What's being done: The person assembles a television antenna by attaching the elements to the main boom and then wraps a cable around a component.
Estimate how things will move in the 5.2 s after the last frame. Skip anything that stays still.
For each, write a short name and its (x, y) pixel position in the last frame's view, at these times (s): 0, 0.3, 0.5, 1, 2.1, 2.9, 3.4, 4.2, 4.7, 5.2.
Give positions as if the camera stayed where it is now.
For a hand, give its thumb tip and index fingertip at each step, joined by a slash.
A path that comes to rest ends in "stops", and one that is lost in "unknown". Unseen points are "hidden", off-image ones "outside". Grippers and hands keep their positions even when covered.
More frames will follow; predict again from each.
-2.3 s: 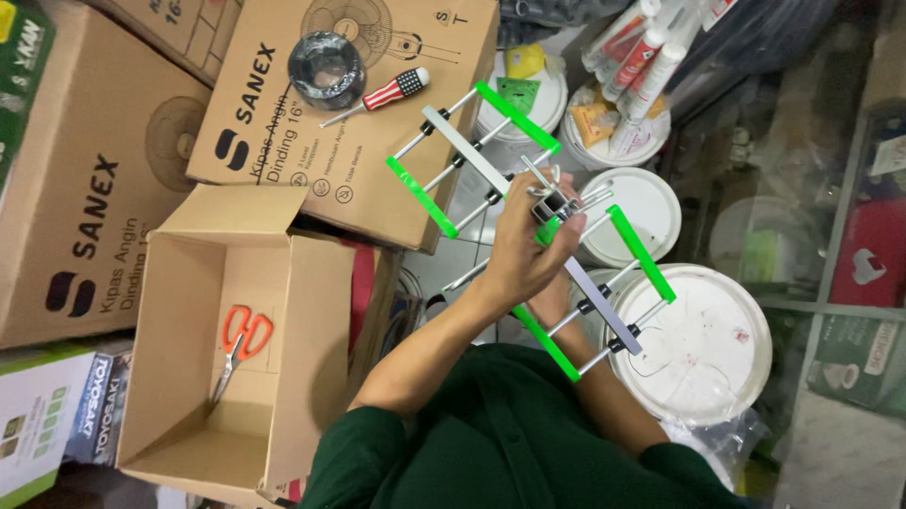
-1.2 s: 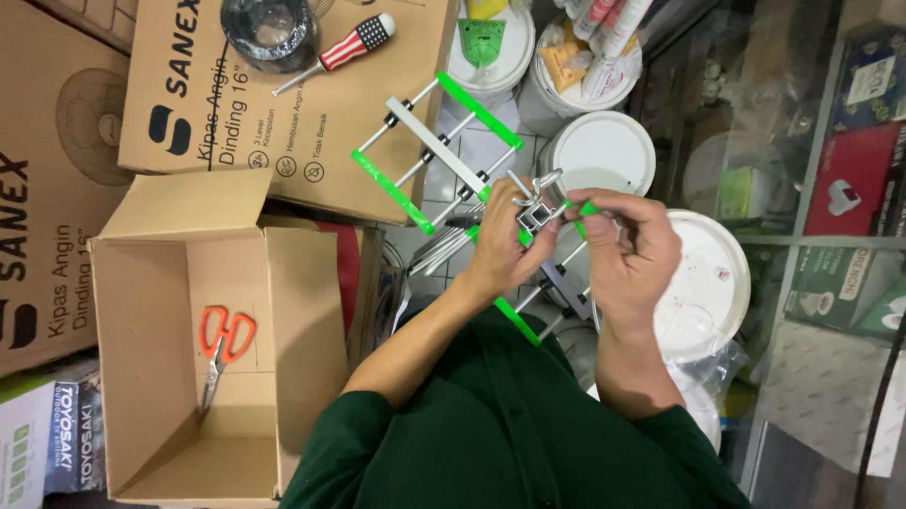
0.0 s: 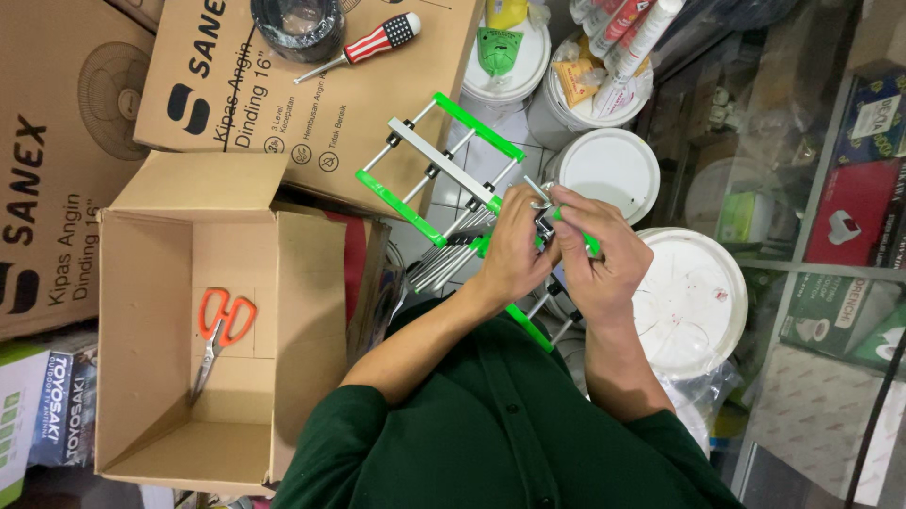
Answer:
silver and green TV antenna: (488, 223) (488, 224) (488, 224) (491, 225) (498, 231) (496, 237) (496, 240) (519, 224) (548, 233) (525, 266)
small green end cap: (558, 215) (562, 216) (561, 216) (565, 215) (558, 233) (559, 243) (557, 239) (553, 232) (592, 280) (594, 332)
left hand: (567, 231)/(552, 203) (569, 234)/(557, 204) (569, 235)/(557, 203) (570, 234)/(563, 201) (567, 243)/(557, 212) (564, 254)/(555, 219) (565, 260)/(557, 230) (571, 233)/(561, 217) (605, 291)/(600, 257) (597, 345)/(593, 306)
right hand: (555, 217)/(568, 210) (561, 219)/(571, 214) (560, 219)/(570, 214) (570, 221)/(582, 195) (578, 246)/(567, 214) (562, 250)/(549, 241) (565, 239)/(539, 209) (594, 284)/(537, 298) (597, 266)/(542, 256) (585, 292)/(537, 281)

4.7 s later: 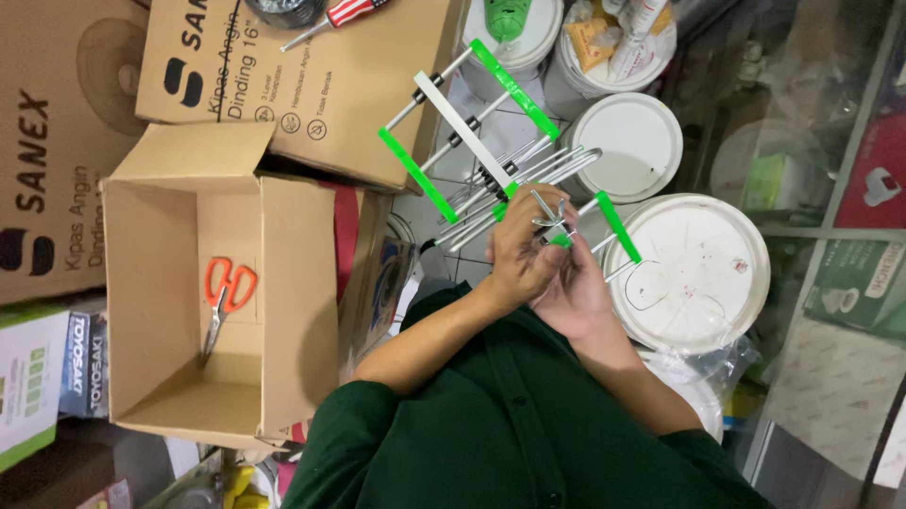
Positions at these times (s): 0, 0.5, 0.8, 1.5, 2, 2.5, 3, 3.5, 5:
silver and green TV antenna: (517, 191) (495, 227) (451, 258) (396, 324) (494, 291) (615, 252) (638, 243) (628, 234) (590, 221)
small green end cap: (561, 240) (563, 294) (523, 337) (397, 458) (423, 438) (519, 403) hidden hidden hidden
left hand: (564, 248)/(567, 215) (561, 306)/(559, 266) (507, 359)/(513, 318) (362, 489)/(382, 428) (406, 451)/(398, 371) (522, 406)/(519, 352) (533, 392)/(537, 390) (512, 380)/(521, 370) (567, 405)/(576, 405)
right hand: (572, 228)/(516, 218) (559, 255)/(511, 244) (526, 295)/(479, 279) (450, 392)/(423, 347) (464, 388)/(451, 349) (556, 362)/(536, 323) (572, 355)/(556, 315) (540, 345)/(530, 322) (566, 365)/(561, 305)

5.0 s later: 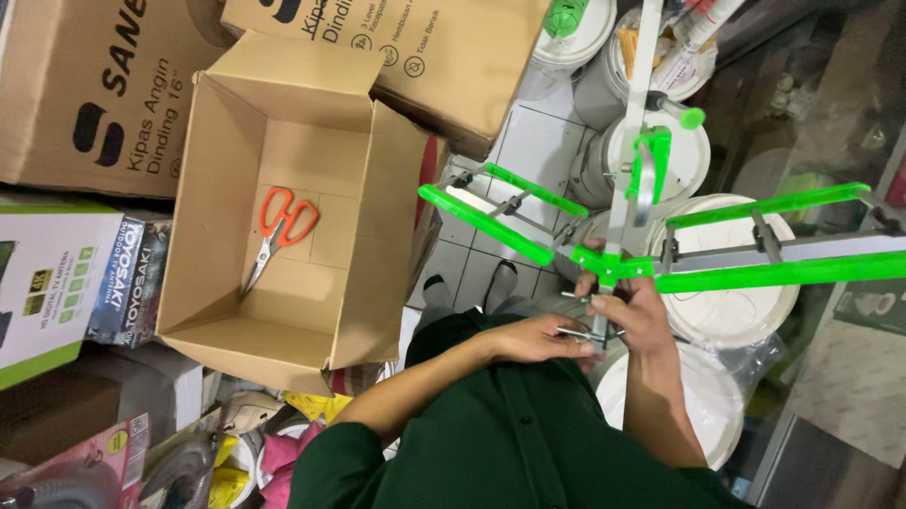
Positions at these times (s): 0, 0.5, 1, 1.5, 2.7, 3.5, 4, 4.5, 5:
silver and green TV antenna: (627, 163) (615, 147) (553, 139) (530, 116) (515, 124) (507, 121) (496, 116) stops
left hand: (588, 351)/(594, 357) (609, 345)/(620, 347) (584, 320)/(602, 319) (555, 285)/(566, 290) (530, 256)/(548, 272) (517, 331)/(519, 290) (287, 337)/(264, 313) (305, 331)/(279, 310) (418, 361)/(378, 326)
right hand: (594, 301)/(591, 247) (603, 287)/(599, 245) (572, 265)/(572, 247) (543, 229)/(540, 210) (526, 216)/(526, 203) (520, 268)/(530, 228) (379, 266)/(357, 241) (356, 332)/(324, 274) (401, 340)/(382, 293)

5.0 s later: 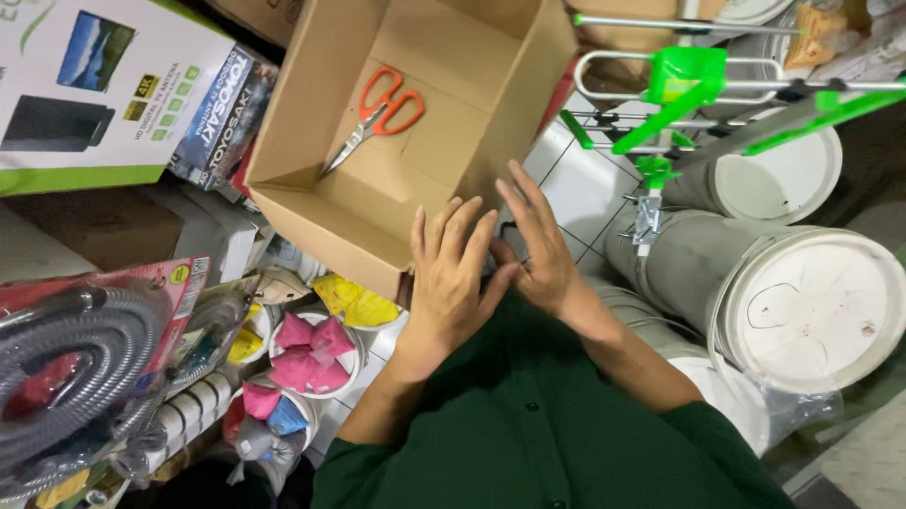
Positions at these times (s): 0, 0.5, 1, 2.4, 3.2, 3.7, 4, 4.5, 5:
left hand: (513, 266)/(492, 212) (546, 273)/(548, 239) (445, 269)/(434, 251) (666, 226)/(689, 184) outside outside outside outside outside
right hand: (494, 244)/(501, 185) (524, 255)/(521, 200) (435, 267)/(408, 221) (630, 174)/(654, 132) outside outside outside outside outside

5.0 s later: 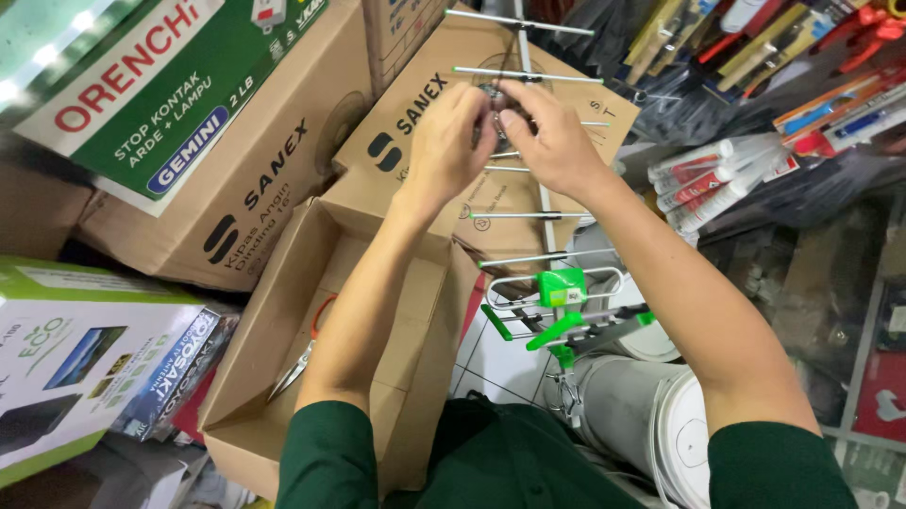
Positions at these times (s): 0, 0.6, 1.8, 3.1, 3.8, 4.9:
silver and green TV antenna: (559, 283) (559, 283) (567, 271) (625, 353) (714, 380) (699, 249)
short black cable: (493, 96) (742, 189) (634, 255) (744, 430) (739, 299) (688, 201)
left hand: (488, 120)/(480, 114) (695, 270)/(692, 264) (542, 200)/(537, 208) (638, 279)/(641, 275) (712, 343)/(711, 324) (592, 157)/(587, 141)
right hand: (507, 120)/(501, 89) (730, 200)/(723, 182) (646, 296)/(627, 296) (762, 395)/(759, 385) (747, 348)/(749, 341) (703, 233)/(712, 231)

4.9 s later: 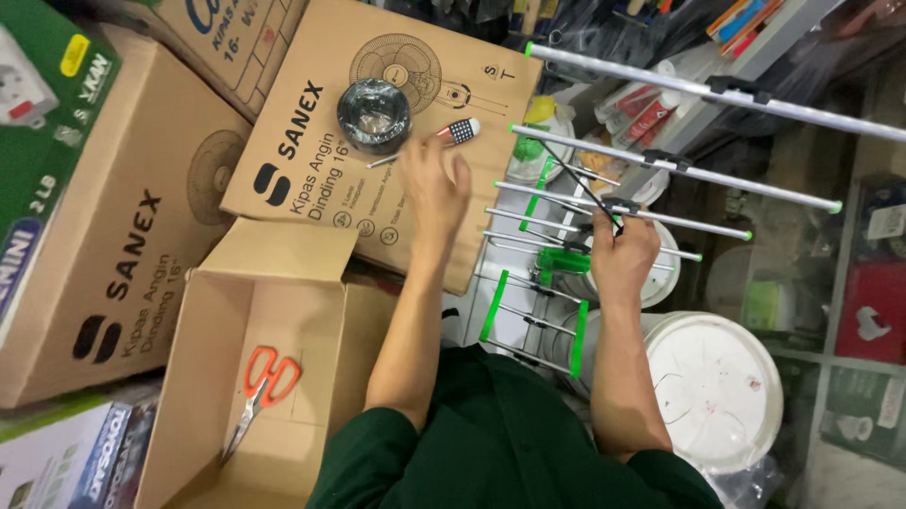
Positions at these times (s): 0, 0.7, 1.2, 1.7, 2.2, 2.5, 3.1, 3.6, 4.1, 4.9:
silver and green TV antenna: (595, 233) (600, 210) (614, 208) (626, 212) (638, 219) (629, 222) (607, 217) (596, 222) (585, 205) (578, 208)
short black cable: (578, 180) (579, 175) (585, 165) (617, 176) (649, 177) (617, 180) (586, 172) (576, 178) (579, 168) (578, 166)
plastic-wrapped black cable coil: (374, 115) (380, 126) (390, 124) (487, 167) (468, 194) (446, 188) stops
American flag screwdriver: (436, 140) (436, 140) (436, 140) (436, 140) (436, 140) (436, 140) (436, 140) (378, 111) (392, 113) (401, 130)
left hand: (458, 155)/(448, 138) (419, 137)/(366, 105) (432, 137)/(378, 97) (508, 184)/(477, 136) (500, 213)/(459, 163) (480, 206)/(437, 161) (483, 211)/(440, 162) (388, 132)/(364, 116) (399, 140)/(381, 135) (404, 146)/(388, 145)
right hand: (597, 215)/(607, 209) (601, 197)/(610, 188) (621, 191)/(624, 180) (638, 194)/(643, 188) (659, 193)/(669, 187) (642, 201)/(648, 196) (619, 195)/(621, 185) (610, 202)/(614, 190) (606, 192)/(607, 177) (602, 189)/(606, 177)

